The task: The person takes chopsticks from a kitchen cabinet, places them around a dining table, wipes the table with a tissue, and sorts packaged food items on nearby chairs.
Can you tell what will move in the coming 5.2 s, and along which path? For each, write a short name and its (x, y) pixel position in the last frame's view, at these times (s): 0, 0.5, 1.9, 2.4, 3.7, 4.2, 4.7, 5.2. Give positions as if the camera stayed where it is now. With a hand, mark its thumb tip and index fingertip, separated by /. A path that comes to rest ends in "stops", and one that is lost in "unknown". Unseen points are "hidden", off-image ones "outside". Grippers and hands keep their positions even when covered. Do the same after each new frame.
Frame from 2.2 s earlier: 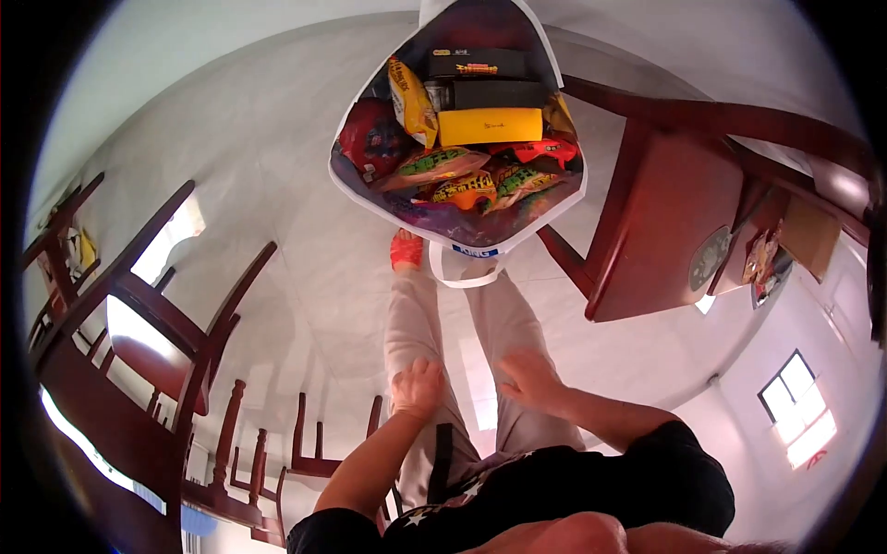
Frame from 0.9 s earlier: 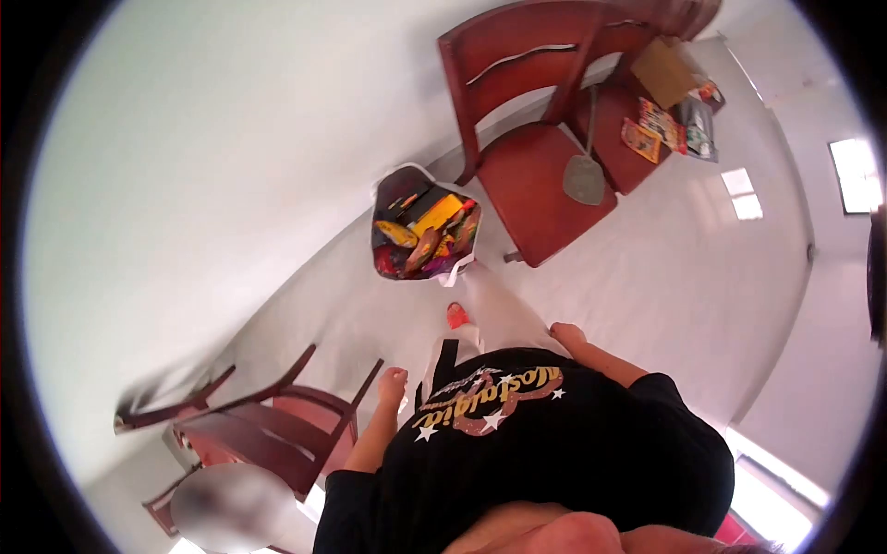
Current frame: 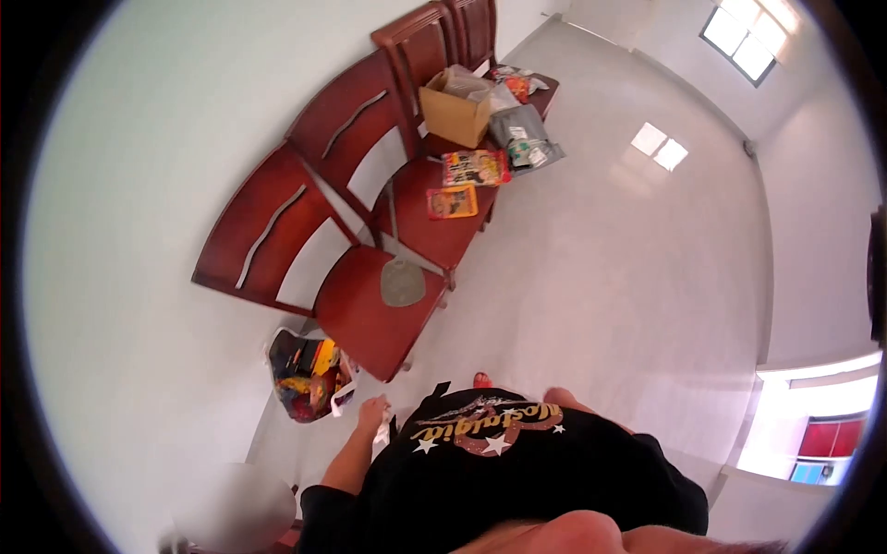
gray plastic mailer bag: (525, 138) (525, 138) (525, 138) (520, 142) (509, 71) (494, 103) stops
left hand: (385, 404)/(383, 407) (434, 330)/(433, 329) (514, 149)/(502, 151) (511, 144)/(500, 147) (514, 47)/(512, 50) (510, 156)/(513, 162) (493, 188)/(489, 200) (482, 179)/(483, 186)
right hand: (541, 405)/(546, 404) (591, 377)/(590, 384) (644, 212)/(642, 216) (614, 155)/(613, 162) (611, 148)/(609, 151) (605, 132)/(605, 136) (609, 147)/(609, 153) (630, 179)/(629, 183)

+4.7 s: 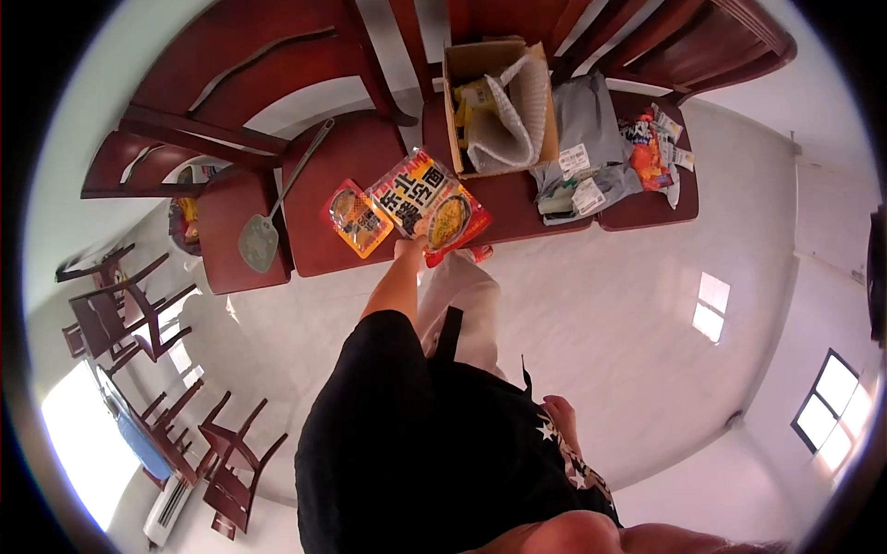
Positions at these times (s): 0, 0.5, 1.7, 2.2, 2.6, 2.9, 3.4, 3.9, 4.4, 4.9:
white tissue: hidden hidden (456, 135) (513, 197) (555, 249) (534, 247) hidden hidden hidden hidden
left hand: (430, 242)/(418, 244) (418, 230)/(413, 236) (476, 129)/(464, 130) (526, 257)/(521, 250) (567, 253)/(560, 245) (532, 249)/(544, 240) (462, 266)/(453, 264) (384, 297)/(385, 292) (379, 306)/(378, 302) (394, 232)/(395, 228)
right hand: (549, 402)/(544, 399) (510, 440)/(509, 435) (553, 295)/(549, 292) (574, 197)/(570, 191) (610, 260)/(608, 259) (582, 332)/(584, 337) (554, 358)/(554, 361) (553, 371)/(551, 363) (518, 450)/(516, 450) (497, 427)/(495, 424)

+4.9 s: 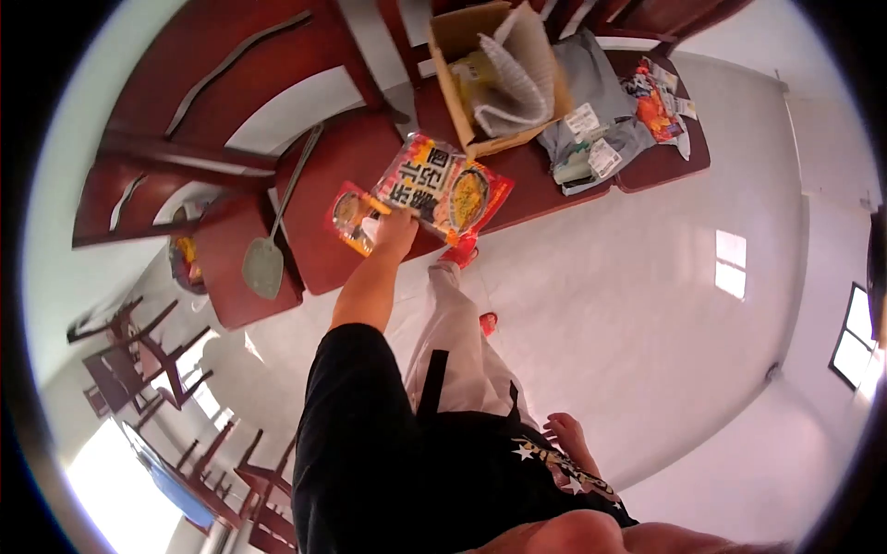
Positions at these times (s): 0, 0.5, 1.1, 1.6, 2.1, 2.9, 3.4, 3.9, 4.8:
large red and yellow noodle packet: (443, 188) (443, 188) (453, 195) (448, 201) (560, 245) (601, 117) stops
small orange food packet: (356, 217) (392, 239) (403, 268) (396, 272) (429, 287) (456, 273) (575, 233) (606, 249) (607, 118)
white tissue: hidden (357, 218) hidden hidden hidden hidden hidden hidden (603, 158)
left hand: (406, 228)/(406, 224) (401, 237)/(401, 233) (384, 274)/(382, 274) (377, 283)/(380, 278) (409, 293)/(408, 291) (455, 284)/(450, 281) (634, 236)/(630, 231) (665, 269)/(663, 262) (649, 128)/(649, 128)
right hand: (553, 421)/(549, 418) (498, 292)/(504, 295) (489, 225)/(488, 226) (474, 227)/(475, 231) (583, 256)/(569, 251) (543, 321)/(539, 324) (551, 381)/(545, 380) (528, 417)/(518, 415) (536, 426)/(529, 425)

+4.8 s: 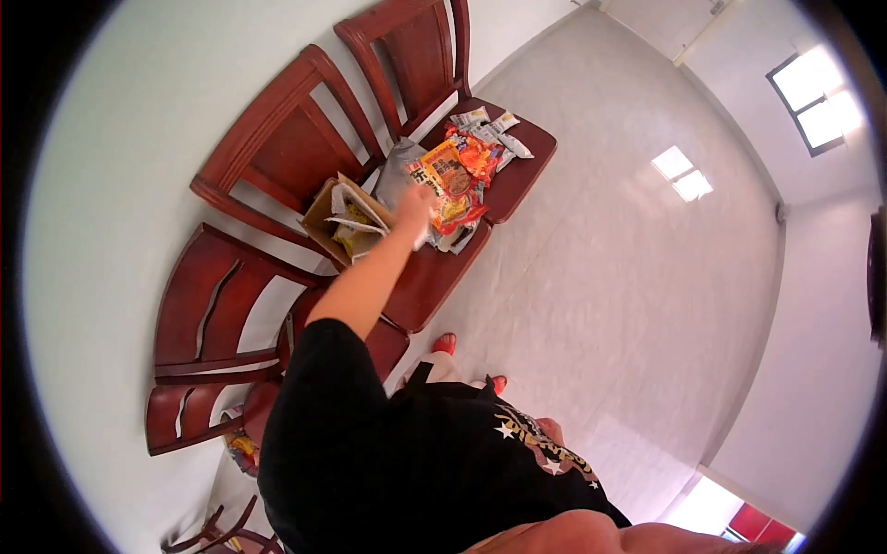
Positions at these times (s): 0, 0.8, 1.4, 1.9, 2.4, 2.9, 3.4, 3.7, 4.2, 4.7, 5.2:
white tissue: (421, 238) (458, 359) (588, 406) (641, 428) (704, 416) (680, 415) (570, 414) (458, 405) (322, 316) (405, 313) (518, 291)
left hand: (433, 197)/(434, 197) (466, 334)/(464, 336) (614, 401)/(604, 402) (650, 435)/(639, 432) (696, 409)/(693, 408) (691, 408)/(682, 413) (573, 419)/(571, 414) (456, 403)/(450, 402) (318, 313)/(318, 320) (404, 315)/(400, 315) (511, 291)/(512, 293)
right hand: (537, 421)/(534, 423) (554, 436)/(557, 439) (606, 436)/(600, 435) (646, 431)/(640, 429) (712, 430)/(709, 429) (690, 404)/(686, 403) (639, 439)/(637, 439) (632, 444)/(633, 443) (538, 399)/(538, 401) (529, 394)/(528, 396) (535, 407)/(534, 409)

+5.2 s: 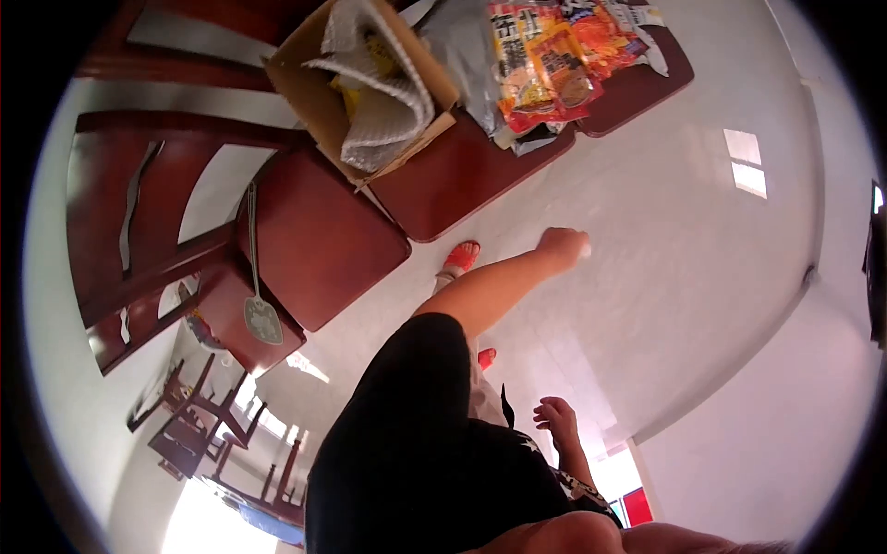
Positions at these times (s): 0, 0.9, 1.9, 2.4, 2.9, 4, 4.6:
white tissue: (586, 249) (579, 453) (696, 136) (617, 148) (627, 93) (693, 344) (666, 429)
left hand: (578, 245)/(576, 245) (577, 457)/(575, 451) (695, 133)/(690, 130) (615, 148)/(610, 146) (631, 112)/(628, 109) (698, 337)/(697, 335) (666, 429)/(666, 427)
right hand: (545, 406)/(541, 402) (568, 461)/(569, 451) (606, 425)/(601, 423) (642, 370)/(634, 367) (645, 357)/(639, 355) (663, 379)/(656, 371) (661, 436)/(660, 429)

